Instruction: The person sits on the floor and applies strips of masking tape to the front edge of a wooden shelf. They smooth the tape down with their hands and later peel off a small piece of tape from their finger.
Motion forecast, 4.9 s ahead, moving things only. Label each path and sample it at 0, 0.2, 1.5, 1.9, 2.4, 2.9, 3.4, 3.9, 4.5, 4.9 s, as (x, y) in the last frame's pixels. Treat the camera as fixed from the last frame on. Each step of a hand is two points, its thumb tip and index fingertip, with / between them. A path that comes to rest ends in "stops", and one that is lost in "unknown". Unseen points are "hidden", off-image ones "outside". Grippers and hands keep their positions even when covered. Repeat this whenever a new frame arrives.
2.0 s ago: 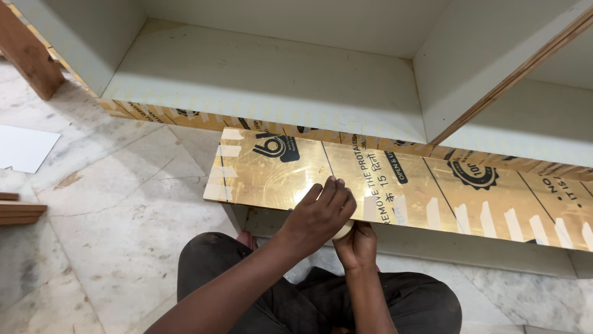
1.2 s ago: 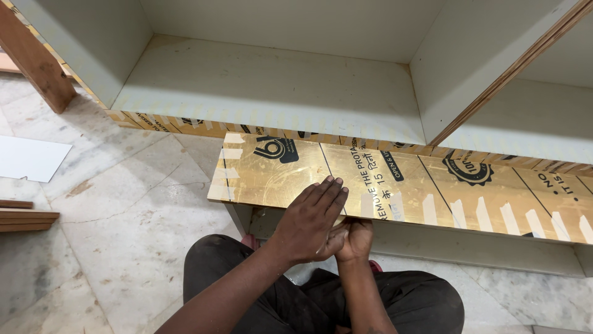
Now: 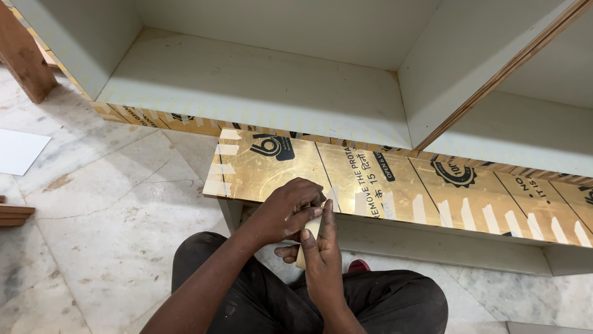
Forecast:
roll of masking tape: (304, 245) (311, 243) (295, 245) (296, 242) (297, 238) (292, 263) (292, 272) (293, 280) (297, 279) (291, 280)
left hand: (320, 211)/(316, 203) (317, 205)/(313, 197) (305, 194)/(300, 185) (307, 199)/(295, 172) (311, 200)/(307, 190) (307, 206)/(306, 191) (309, 206)/(306, 198) (308, 206)/(306, 197) (306, 202)/(305, 195) (306, 204)/(302, 198)
right hand: (305, 230)/(330, 203) (314, 227)/(352, 199) (302, 229)/(306, 225) (302, 228)/(299, 228) (306, 225)/(298, 224) (304, 248)/(297, 252) (302, 254)/(294, 257) (312, 249)/(305, 256) (307, 256)/(298, 259) (299, 262)/(292, 265)

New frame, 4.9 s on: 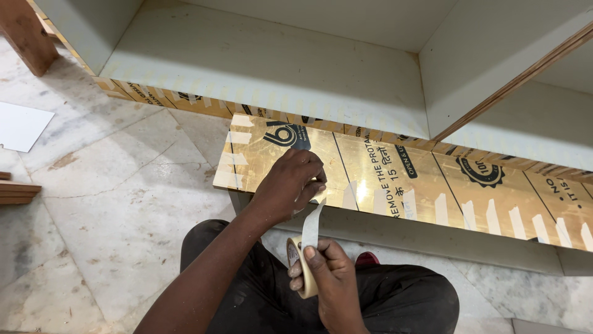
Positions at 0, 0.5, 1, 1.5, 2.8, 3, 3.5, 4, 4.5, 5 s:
roll of masking tape: (301, 266) (306, 260) (302, 271) (302, 265) (305, 239) (304, 236) (310, 228) hidden hidden hidden
left hand: (321, 189)/(316, 182) (326, 198)/(329, 190) (324, 204)/(324, 197) (324, 191)/(322, 186) (336, 189)/(341, 162) (335, 181)/(336, 160) (326, 219)/(330, 183) (323, 194)/(329, 175) (326, 191)/(325, 179) (327, 189)/(324, 184)
right hand: (311, 248)/(302, 250) (318, 246)/(309, 246) (312, 252)/(303, 252) (311, 247)/(304, 246) (310, 228)/(304, 228) (313, 227)/(304, 229) (312, 219)/(305, 226) (324, 209)/(323, 196) (327, 197)/(332, 184) (329, 184)/(321, 176)

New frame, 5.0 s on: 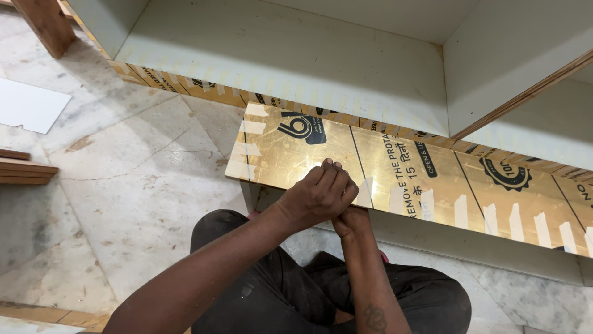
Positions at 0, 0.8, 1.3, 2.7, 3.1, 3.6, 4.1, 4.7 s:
roll of masking tape: hidden (332, 211) hidden (290, 231) (300, 227) (281, 235) stops
left hand: (342, 184)/(339, 179) (322, 215)/(336, 173) (336, 228)/(339, 177) (295, 198)/(291, 192) (300, 188)/(294, 185) (302, 179)/(297, 174) stops
right hand: (343, 178)/(335, 169) (360, 192)/(349, 175) (343, 179)/(329, 170) (287, 223)/(303, 183) (303, 223)/(331, 190) (289, 221)/(297, 210) (289, 218)/(290, 207) (289, 215)/(282, 215)

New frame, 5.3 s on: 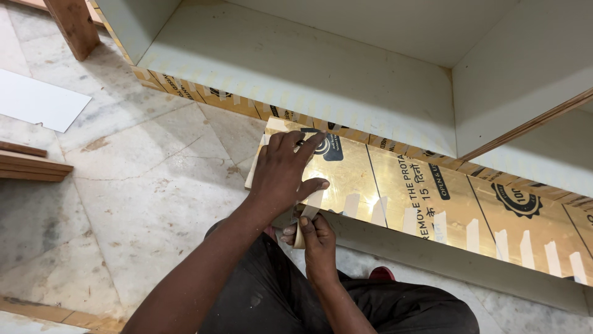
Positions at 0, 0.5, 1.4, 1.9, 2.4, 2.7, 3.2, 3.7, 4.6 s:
roll of masking tape: (299, 229) (298, 228) hidden hidden (314, 219) (299, 234) (266, 264) (264, 257) (258, 240)
left hand: (325, 185)/(320, 135) (323, 195)/(319, 179) (310, 196)/(306, 196) (316, 199)/(308, 203) (299, 226)/(304, 190) (300, 240)/(309, 201) (272, 244)/(262, 221) (266, 236)/(260, 235) (285, 169)/(275, 164)
right hand: (304, 217)/(295, 217) (304, 216)/(294, 221) (326, 203)/(329, 193) (309, 191)/(306, 183) (337, 200)/(326, 189) (332, 191)/(313, 183) (274, 254)/(277, 226) (268, 253)/(285, 219) (265, 223)/(269, 205)

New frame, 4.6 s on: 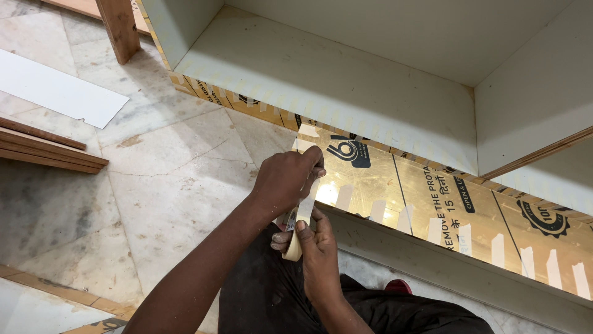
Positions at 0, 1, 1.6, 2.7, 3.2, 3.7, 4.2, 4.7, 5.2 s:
roll of masking tape: (292, 237) (294, 239) (294, 241) hidden hidden hidden (313, 220) (318, 241) (324, 264)
left hand: (323, 171)/(314, 166) (328, 174)/(323, 168) (331, 181)/(343, 146) (310, 199)/(318, 181) (315, 196)/(316, 183) (315, 188)/(313, 184) (301, 213)/(310, 179) (334, 233)/(309, 174) (352, 207)/(342, 159)
right hand: (302, 220)/(303, 205) (303, 222)/(301, 210) (306, 221)/(294, 222) (313, 215)/(317, 203) (327, 215)/(331, 202) (319, 190)/(316, 180) (341, 197)/(325, 189) (344, 185)/(322, 171) (330, 247)/(321, 239)

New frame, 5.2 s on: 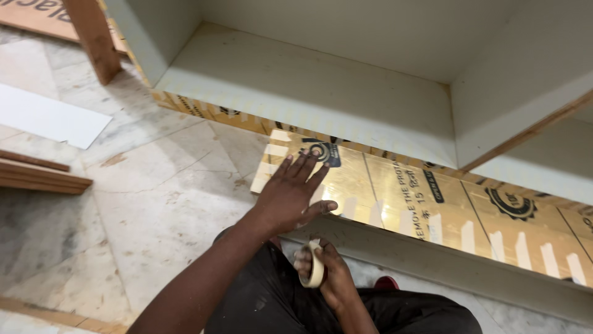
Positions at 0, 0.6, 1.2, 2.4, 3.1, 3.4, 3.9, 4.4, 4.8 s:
roll of masking tape: (313, 264) (441, 264) (427, 191) (410, 184) stops
left hand: (335, 206)/(325, 162) (389, 191)/(380, 156) (392, 177)/(387, 157) (392, 184)/(381, 157) (387, 190)/(377, 159) (387, 189)/(378, 158) (390, 187)/(382, 159) (398, 188)/(388, 159) (398, 185)/(386, 155)
right hand: (318, 248)/(310, 241) (433, 280)/(464, 245) (414, 206)/(418, 184) (453, 197)/(468, 171) (472, 218)/(494, 196) (487, 204)/(505, 184) (505, 229)/(533, 213) (412, 207)/(435, 170) (436, 192)/(443, 179)

